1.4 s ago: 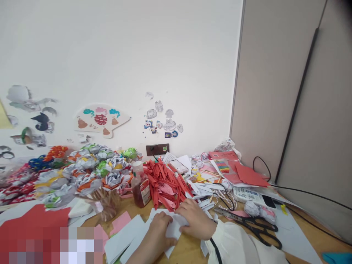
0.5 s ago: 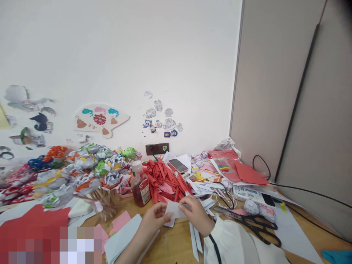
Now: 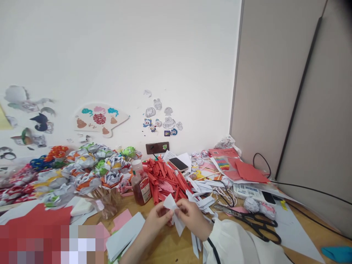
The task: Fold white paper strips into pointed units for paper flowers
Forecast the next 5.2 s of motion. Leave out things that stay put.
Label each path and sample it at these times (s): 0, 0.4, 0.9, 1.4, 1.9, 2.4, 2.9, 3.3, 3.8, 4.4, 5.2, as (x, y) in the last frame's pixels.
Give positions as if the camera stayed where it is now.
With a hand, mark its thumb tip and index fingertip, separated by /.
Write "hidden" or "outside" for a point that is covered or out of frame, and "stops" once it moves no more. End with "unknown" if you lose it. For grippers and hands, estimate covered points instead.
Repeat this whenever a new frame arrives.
white paper strip: (174, 210) (173, 205) (171, 200) (173, 201) (170, 206) (170, 211) (173, 214) stops
left hand: (175, 210)/(175, 209) (171, 204)/(173, 199) (171, 205)/(173, 195) (173, 205)/(175, 197) (170, 203)/(169, 205) (173, 206)/(167, 213) (172, 207)/(168, 213) (172, 205)/(170, 213) (173, 204)/(173, 213) (171, 205)/(171, 214) (179, 215)/(175, 218)
right hand: (176, 210)/(174, 210) (173, 219)/(172, 203) (177, 208)/(171, 204) (178, 210)/(171, 206) (178, 207)/(177, 202) (175, 211)/(174, 209) (174, 214)/(174, 214) (174, 217)/(176, 217) (177, 217)/(176, 217) (175, 215)/(175, 220) (174, 224)/(176, 224)

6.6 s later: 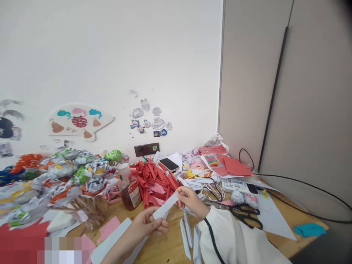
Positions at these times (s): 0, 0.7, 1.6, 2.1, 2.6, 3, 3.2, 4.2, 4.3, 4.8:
white paper strip: (166, 207) (162, 222) (172, 226) (170, 225) (169, 230) (171, 232) (170, 232) (165, 199) stops
left hand: (165, 218)/(168, 215) (168, 212)/(170, 217) (167, 217)/(171, 214) (164, 209)/(165, 215) (164, 209)/(166, 216) (165, 210)/(166, 219) (166, 211)/(166, 218) (160, 206)/(163, 209) (161, 206)/(164, 211) (163, 209)/(162, 212)
right hand: (176, 195)/(175, 195) (168, 209)/(166, 205) (172, 207)/(168, 207) (170, 212)/(162, 213) (167, 210)/(167, 212) (166, 213)/(169, 214) (166, 213)/(169, 215) (167, 215)/(163, 215) (167, 213)/(164, 213) (168, 210)/(168, 211)

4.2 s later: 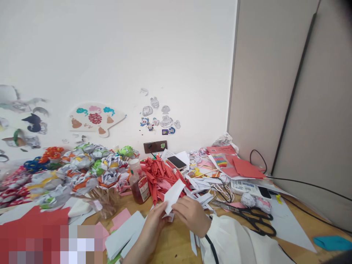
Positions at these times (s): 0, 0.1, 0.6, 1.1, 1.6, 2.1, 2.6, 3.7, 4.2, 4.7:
white paper strip: (174, 195) (173, 194) (172, 196) (173, 196) (173, 197) (169, 204) (171, 213) (172, 216) stops
left hand: (169, 201)/(171, 205) (170, 202)/(172, 206) (172, 205)/(171, 207) (176, 208)/(170, 214) (175, 207)/(173, 215) (174, 206)/(173, 208) unknown
right hand: (175, 211)/(171, 210) (175, 209)/(173, 209) (176, 206)/(177, 207) (179, 207)/(178, 205) (177, 209)/(176, 202) (176, 210)/(175, 204) (178, 199)/(176, 204) (175, 204)/(177, 207) (176, 199)/(178, 207) (178, 203)/(179, 210)

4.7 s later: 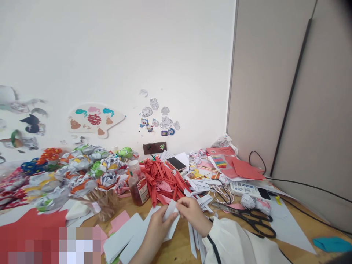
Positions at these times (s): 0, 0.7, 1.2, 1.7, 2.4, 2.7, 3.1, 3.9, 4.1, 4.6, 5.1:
white paper strip: (172, 218) (172, 220) (171, 220) (170, 224) (176, 231) (175, 234) (177, 235) (172, 208) stops
left hand: (177, 211)/(173, 217) (176, 214)/(172, 222) (175, 212)/(173, 220) (168, 201)/(172, 215) (175, 213)/(175, 220) (175, 213)/(171, 223) (176, 213)/(173, 219) (167, 204)/(164, 205) (167, 205)/(167, 204) (167, 205)/(166, 205) (166, 206)/(167, 208)
right hand: (177, 204)/(179, 212) (181, 208)/(180, 214) (176, 207)/(178, 213) (178, 210)/(180, 217) (179, 211)/(181, 218) (179, 214)/(183, 218) (178, 215)/(181, 220) (177, 206)/(179, 208) (178, 205)/(177, 205) (180, 202)/(178, 202) (180, 203)/(177, 205)

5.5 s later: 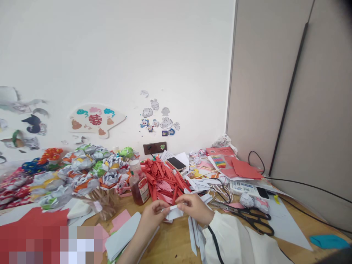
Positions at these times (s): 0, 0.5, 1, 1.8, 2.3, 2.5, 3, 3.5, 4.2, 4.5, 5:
white paper strip: (174, 213) (175, 214) (174, 214) (176, 217) (167, 205) (165, 202) (170, 205) (172, 204) (172, 208) stops
left hand: (173, 208)/(169, 209) (174, 210)/(170, 208) (172, 208)/(171, 207) (172, 213)/(173, 214) (170, 206)/(165, 207) (168, 203)/(164, 208) (166, 201)/(163, 202) (167, 204)/(168, 201) (171, 208)/(168, 207) (172, 211)/(171, 206) (172, 208)/(170, 207)
right hand: (178, 206)/(175, 204) (176, 210)/(175, 210) (177, 209)/(173, 211) (180, 208)/(175, 208) (174, 211)/(174, 202) (171, 213)/(173, 207) (178, 203)/(176, 203) (179, 200)/(177, 198) (179, 202)/(174, 203) (175, 210)/(172, 209) (175, 205)/(174, 208)

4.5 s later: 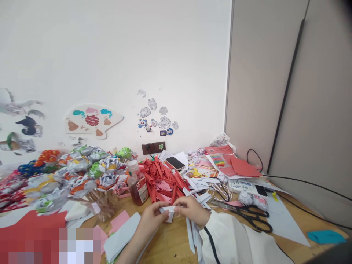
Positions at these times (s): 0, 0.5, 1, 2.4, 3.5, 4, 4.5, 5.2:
white paper strip: (171, 209) (171, 209) (171, 210) (171, 209) (168, 204) (167, 199) (180, 184) (186, 186)
left hand: (170, 211)/(170, 205) (171, 208)/(169, 207) (173, 208)/(171, 211) (170, 209)/(169, 209) (164, 201)/(163, 200) (163, 199)/(162, 199) (165, 205)/(164, 200) (162, 211)/(162, 220)
right hand: (174, 210)/(171, 209) (174, 205)/(173, 208) (173, 206)/(173, 211) (175, 208)/(172, 207) (174, 206)/(174, 208) (175, 202)/(178, 207) (187, 189)/(188, 194) (190, 190)/(188, 193)

